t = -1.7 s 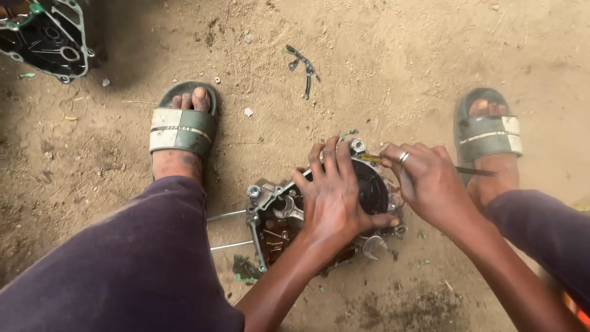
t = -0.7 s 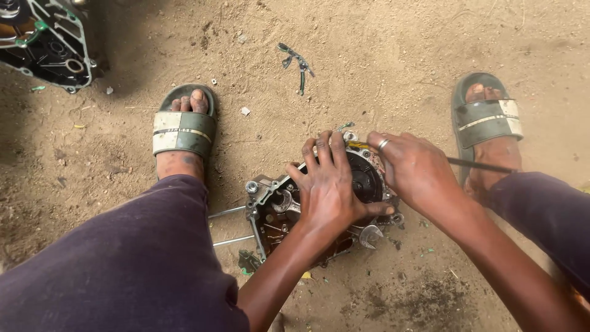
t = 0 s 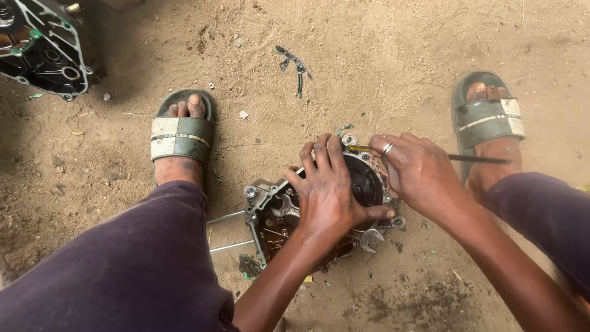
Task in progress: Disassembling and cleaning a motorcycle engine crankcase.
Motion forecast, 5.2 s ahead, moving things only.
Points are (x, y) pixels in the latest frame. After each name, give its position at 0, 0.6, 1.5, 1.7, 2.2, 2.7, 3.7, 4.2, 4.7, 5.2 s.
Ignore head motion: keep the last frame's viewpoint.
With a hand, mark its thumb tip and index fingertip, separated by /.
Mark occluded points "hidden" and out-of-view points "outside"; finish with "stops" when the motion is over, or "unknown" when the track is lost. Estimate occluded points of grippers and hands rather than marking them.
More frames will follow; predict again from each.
hacksaw blade with yellow tip: (430, 155) (420, 173) (424, 155) (425, 151) (419, 145) (408, 146) (405, 153) (416, 150) (422, 141) (412, 138)
open crankcase half with long studs: (321, 208) (321, 209) (319, 210) (318, 210) (320, 204) (321, 202) (324, 205) (328, 201) (328, 199) (332, 197)
left hand: (390, 221)/(330, 140) (390, 221)/(330, 141) (367, 157)/(355, 139) (349, 148)/(344, 142) (342, 146)/(331, 141) (342, 139)/(334, 134) (345, 143)/(336, 136) (340, 142)/(331, 143) (354, 132)/(348, 128) (341, 131)/(334, 119)
right hand: (383, 159)/(373, 144) (383, 160)/(380, 159) (381, 161)/(374, 144) (377, 156)/(375, 145) (382, 152)/(381, 143) (384, 152)/(381, 144) (386, 152)/(387, 149) (386, 147)/(383, 145) (404, 145)/(393, 136) (389, 142)/(390, 137)

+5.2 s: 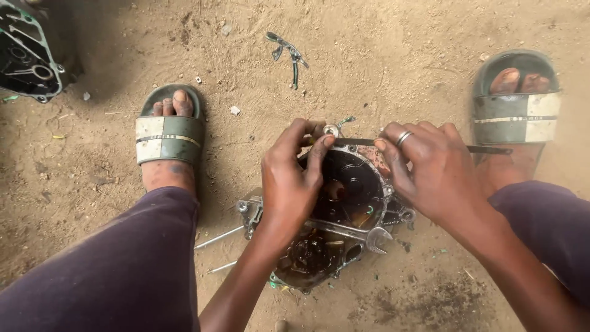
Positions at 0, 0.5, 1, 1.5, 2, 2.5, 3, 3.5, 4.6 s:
hacksaw blade with yellow tip: (410, 145) (400, 135) (387, 139) (401, 145) (407, 167) (402, 174) (397, 173) (412, 175) (402, 172)
open crankcase half with long studs: (321, 215) (311, 209) (307, 221) (312, 227) stops
left hand: (328, 139)/(320, 125) (308, 145)/(310, 141) (317, 151)/(310, 132) (380, 220)/(301, 127) (377, 228)/(300, 127) (390, 224)/(303, 129) (387, 225)/(307, 149) (389, 223)/(298, 137) (389, 224)/(296, 137)
right hand: (383, 148)/(385, 142) (370, 146)/(364, 133) (363, 150)/(365, 142) (367, 151)/(365, 140) (373, 165)/(372, 149) (387, 172)/(382, 161) (392, 176)/(382, 157) (401, 173)/(397, 170) (391, 168)/(384, 161)

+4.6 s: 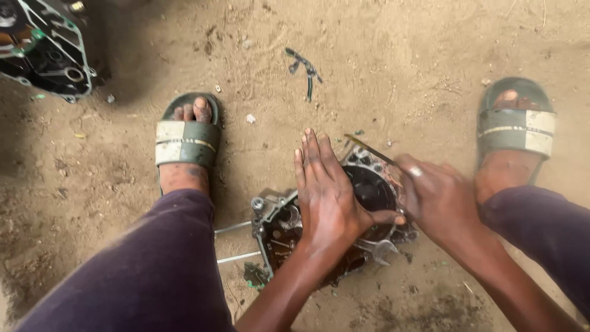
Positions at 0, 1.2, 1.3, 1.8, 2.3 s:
hacksaw blade with yellow tip: (415, 175) (407, 168) (408, 170) (418, 153) (436, 168)
left hand: (401, 223)/(318, 136) (402, 223)/(315, 143) (402, 223)/(319, 149) (396, 221)/(298, 151) (397, 220)/(305, 144)
right hand: (404, 170)/(397, 164) (389, 173)/(385, 161) (392, 174)/(387, 159) (406, 175)/(383, 155) (420, 163)/(416, 158)

